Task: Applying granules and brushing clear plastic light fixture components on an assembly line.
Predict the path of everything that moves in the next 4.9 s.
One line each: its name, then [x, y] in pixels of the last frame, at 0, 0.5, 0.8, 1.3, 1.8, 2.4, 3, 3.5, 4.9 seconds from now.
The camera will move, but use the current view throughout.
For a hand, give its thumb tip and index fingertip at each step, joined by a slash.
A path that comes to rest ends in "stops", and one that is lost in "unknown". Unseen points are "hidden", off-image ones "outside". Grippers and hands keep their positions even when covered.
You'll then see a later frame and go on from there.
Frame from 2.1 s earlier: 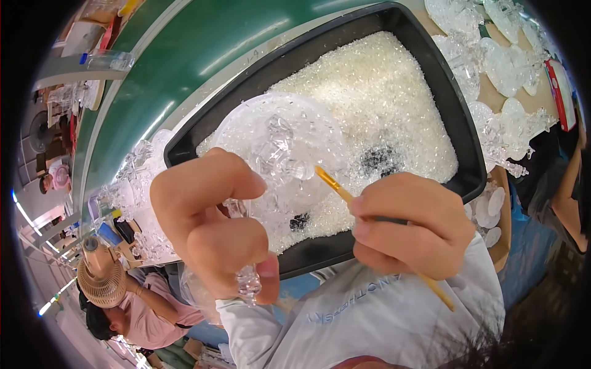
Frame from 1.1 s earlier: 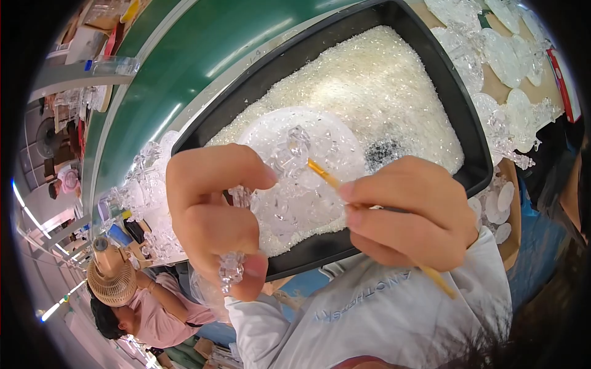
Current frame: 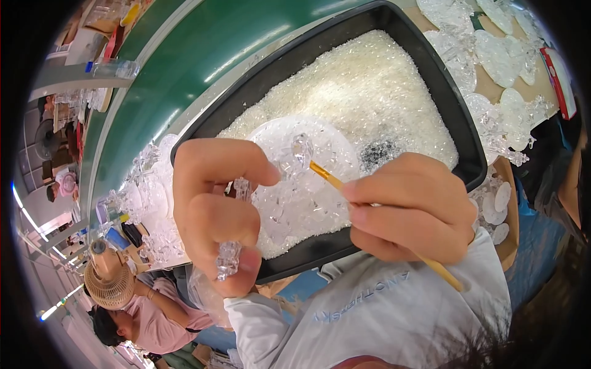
thin wooden paintbrush: [386, 225] [392, 224] [412, 223] [419, 210] [410, 212] [425, 207] [407, 230] [402, 232] [446, 203]
clear plastic ornament with round base: [294, 186] [292, 191] [292, 205] [304, 229] [310, 231] [278, 203] [276, 200] [283, 198] [158, 60]
left hand: [267, 239]/[248, 229] [294, 278]/[278, 266] [295, 277]/[292, 287] [326, 276]/[322, 281] [321, 277]/[319, 282] [209, 277]/[201, 230] [241, 272]/[220, 231] [248, 271]/[226, 232] [121, 51]/[117, 50]
right hand: [358, 215]/[367, 203] [358, 218]/[372, 214] [377, 219]/[392, 215] [388, 207]/[393, 208] [376, 213]/[377, 210] [397, 212]/[408, 208] [382, 228]/[386, 229] [374, 232]/[381, 231] [429, 210]/[445, 199]

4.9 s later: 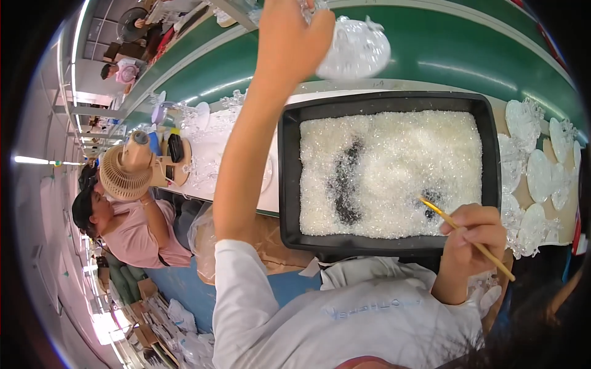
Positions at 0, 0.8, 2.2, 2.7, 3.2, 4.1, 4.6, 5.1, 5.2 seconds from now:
thin wooden paintbrush: [467, 236] [442, 250] [438, 239] [443, 247] [445, 248] [437, 254] [451, 254] stops
clear plastic ornament with round base: hidden [253, 112] [380, 183] [379, 188] [379, 188] [374, 181] [370, 183] stops
left hand: [310, 12]/[304, 7] [229, 101]/[217, 94] [374, 184]/[379, 160] [376, 189]/[381, 168] [364, 184]/[364, 159] [347, 172]/[329, 144] [318, 196]/[306, 155] [312, 191]/[296, 140] [318, 176]/[306, 136]
right hand: [457, 235]/[467, 235] [430, 240]/[433, 241] [418, 235]/[420, 233] [419, 241]/[423, 239] [423, 244]/[429, 236] [414, 242]/[427, 239] [431, 242]/[444, 243] [428, 247]/[438, 247] [427, 244]/[437, 244]

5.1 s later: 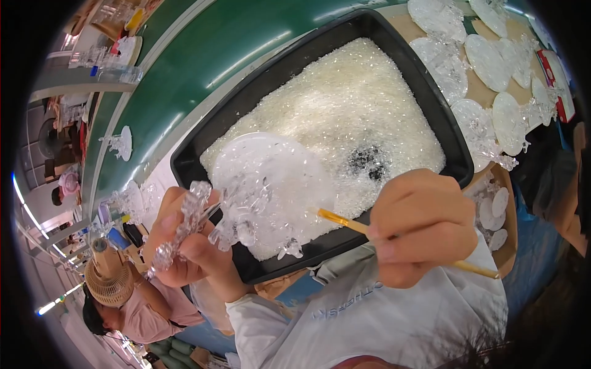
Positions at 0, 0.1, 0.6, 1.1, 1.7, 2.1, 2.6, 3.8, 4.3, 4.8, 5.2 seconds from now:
thin wooden paintbrush: [408, 246] [405, 241] [361, 238] [354, 234] [406, 234] [405, 239] [396, 246] [306, 275] [400, 246] [482, 201] [444, 164]
clear plastic ornament with round base: [263, 197] [259, 199] [258, 205] [263, 207] [292, 231] [295, 229] [300, 232] [239, 214] [263, 38] outside outside
clear plastic ornament with round base: [121, 143] [121, 143] [121, 143] [121, 143] [121, 143] [121, 143] [121, 143] [121, 143] [121, 143] [214, 30] [219, 18]
left hand: [185, 257]/[159, 206] [185, 238]/[168, 193] [215, 200]/[200, 176] [238, 203]/[215, 186] [280, 272]/[301, 296] [282, 273]/[310, 294] [296, 276]/[316, 291] [193, 157]/[183, 150] outside [213, 5]/outside [199, 22]/[198, 13]
right hand: [374, 239]/[384, 240] [371, 236]/[381, 237] [338, 228]/[338, 225] [338, 235]/[332, 228] [382, 240]/[396, 237] [373, 253]/[380, 242] [367, 264]/[380, 247] [297, 263]/[292, 273] [382, 248]/[397, 251] [472, 192]/[474, 178] [453, 140]/[456, 96]

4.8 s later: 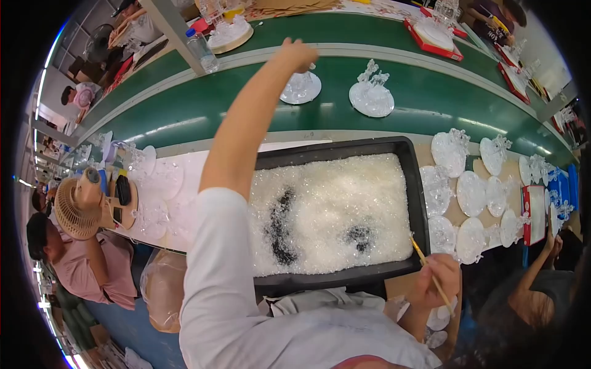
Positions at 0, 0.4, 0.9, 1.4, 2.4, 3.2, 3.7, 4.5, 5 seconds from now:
thin wooden paintbrush: [431, 272] [412, 247] [390, 220] [360, 222] hidden [366, 232] [382, 215] [384, 262] [362, 281]
clear plastic ornament with round base: [300, 85] [340, 107] [370, 243] [361, 248] [341, 238] [313, 204] [316, 231] [321, 228] [306, 215]
left hand: [308, 63]/[316, 58] [318, 88]/[321, 82] [341, 188]/[348, 167] [316, 247]/[324, 207] [289, 215]/[292, 193] [276, 205]/[291, 170] [270, 221]/[260, 154] [328, 229]/[303, 180] [323, 254]/[286, 210]
right hand: [426, 266]/[429, 258] [423, 230]/[432, 208] [389, 222]/[399, 217] [374, 225]/[384, 198] [366, 218]/[367, 221] [357, 202]/[352, 206] [354, 197]/[350, 214] [390, 254]/[386, 244] [347, 282]/[355, 276]

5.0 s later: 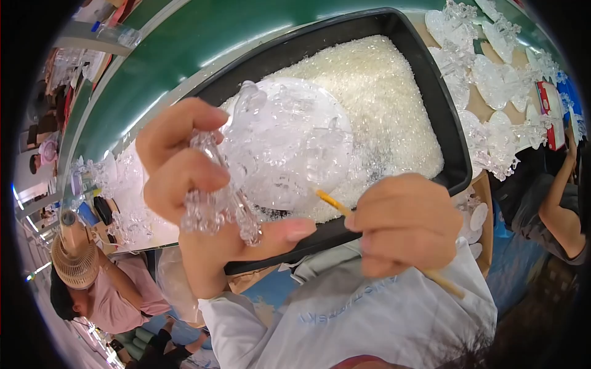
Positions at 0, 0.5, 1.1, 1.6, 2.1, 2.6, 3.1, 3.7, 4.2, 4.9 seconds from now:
thin wooden paintbrush: [390, 243] [379, 248] [384, 244] [408, 221] [411, 220] [399, 221] [395, 213] [400, 229] [449, 210] [440, 204]
clear plastic ornament with round base: [280, 149] [282, 147] [289, 158] [300, 171] [301, 175] [301, 180] [302, 179] [296, 177] [296, 205] [299, 222]
left hand: [311, 213]/[210, 163] [307, 214]/[219, 212] [334, 256]/[277, 249] [329, 255]/[297, 244] [326, 257]/[288, 238] [323, 264]/[266, 243] [323, 267]/[270, 239] [319, 265]/[265, 247] [294, 291]/[290, 317] [322, 313]/[303, 330]
right hand: [364, 248]/[376, 236] [360, 251]/[372, 249] [360, 244]/[366, 233] [386, 221]/[393, 216] [378, 219]/[389, 209] [363, 213]/[371, 203] [364, 206]/[373, 199] [369, 243]/[389, 220] [430, 220]/[451, 213] [430, 212]/[444, 211]

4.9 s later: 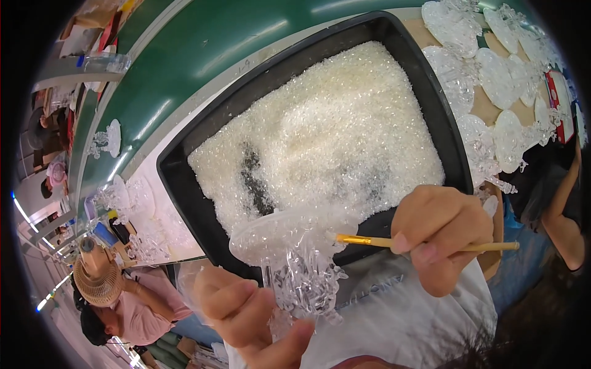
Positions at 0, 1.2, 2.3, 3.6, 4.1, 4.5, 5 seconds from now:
thin wooden paintbrush: [427, 244] [396, 253] [440, 203] [414, 139] [396, 179] [353, 201] [425, 160]
clear plastic ornament with round base: [295, 256] [307, 251] [230, 16] [201, 151] stops
clear plastic ornament with round base: [109, 138] [109, 138] [109, 138] [381, 182] [361, 202] [329, 202] [332, 145]
left hand: [318, 329]/[299, 345] [317, 316]/[320, 324] outside [320, 127]/[315, 95] [320, 207]/[312, 154] [311, 215]/[309, 189] [181, 171]/[184, 120]
right hand: [416, 251]/[429, 253] [373, 256]/[374, 254] [432, 193]/[426, 185] [409, 141]/[427, 141] [404, 196]/[388, 169] [351, 202]/[349, 175] [380, 126]/[375, 148]

